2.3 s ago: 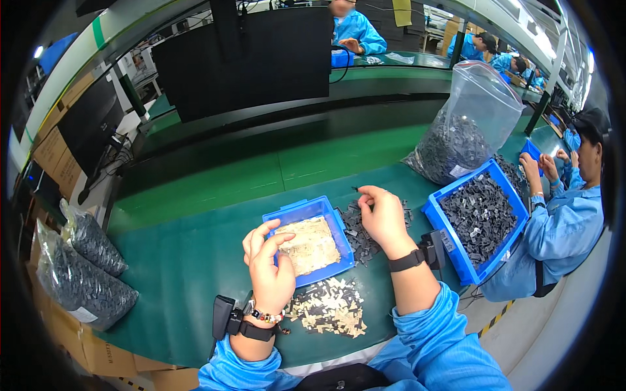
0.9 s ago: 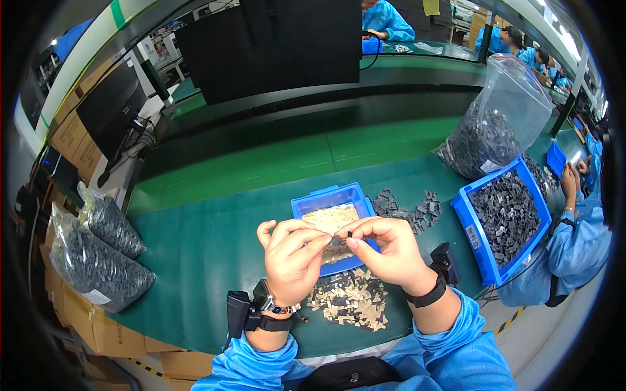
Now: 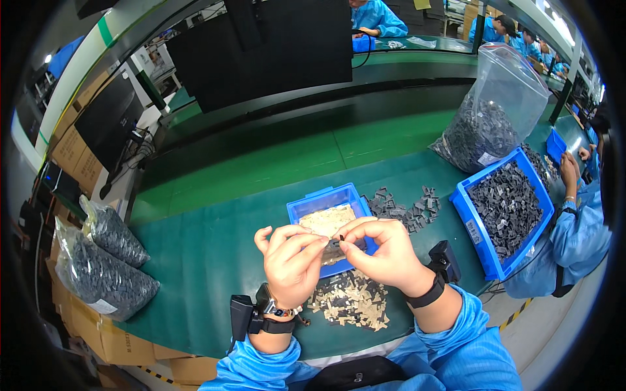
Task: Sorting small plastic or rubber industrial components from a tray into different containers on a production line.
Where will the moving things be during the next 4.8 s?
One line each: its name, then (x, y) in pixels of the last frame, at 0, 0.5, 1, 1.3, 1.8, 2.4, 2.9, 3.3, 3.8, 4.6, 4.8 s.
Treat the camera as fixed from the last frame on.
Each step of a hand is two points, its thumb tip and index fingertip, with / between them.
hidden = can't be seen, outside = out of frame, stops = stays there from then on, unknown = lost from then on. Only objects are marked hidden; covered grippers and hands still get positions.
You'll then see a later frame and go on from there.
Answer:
small black plastic piece: (336, 239) (338, 239) (336, 240) (338, 241) (315, 257) (306, 271) (301, 266) (309, 256) hidden hidden hidden
left hand: (320, 247)/(326, 243) (321, 244)/(325, 242) (320, 245)/(324, 243) (322, 248)/(328, 245) (302, 260)/(303, 255) (300, 270)/(301, 267) (299, 268)/(297, 261) (302, 262)/(300, 247) (290, 237)/(289, 226) (273, 230)/(269, 199) (278, 229)/(275, 198)
right hand: (343, 247)/(345, 246) (344, 247)/(345, 247) (343, 248)/(343, 249) (344, 249)/(344, 247) (325, 261)/(335, 261) (320, 274)/(321, 265) (313, 277)/(313, 261) (316, 265)/(317, 247) (464, 167)/(458, 197) (366, 270)/(359, 259) (368, 271)/(365, 264)

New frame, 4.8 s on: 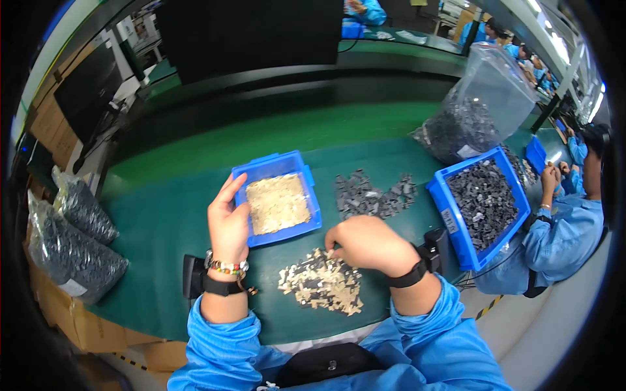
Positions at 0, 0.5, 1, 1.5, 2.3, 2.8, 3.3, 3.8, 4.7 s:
small tan-backed pad: hidden hidden hidden hidden hidden hidden (324, 261) (309, 237) (309, 225)
left hand: (247, 207)/(246, 174) (237, 207)/(238, 179) (238, 210)/(241, 182) (239, 209)/(241, 182) (257, 214)/(260, 183) (257, 210)/(260, 180) (258, 209)/(262, 180) (303, 244)/(301, 232) (285, 216)/(287, 208)
right hand: (338, 255)/(335, 248) (336, 248)/(336, 246) (333, 255)/(333, 252) (334, 252)/(336, 249) (337, 256)/(333, 252) (334, 258)/(336, 252) (332, 259)/(330, 256) (315, 247)/(315, 247) (321, 230)/(318, 227)

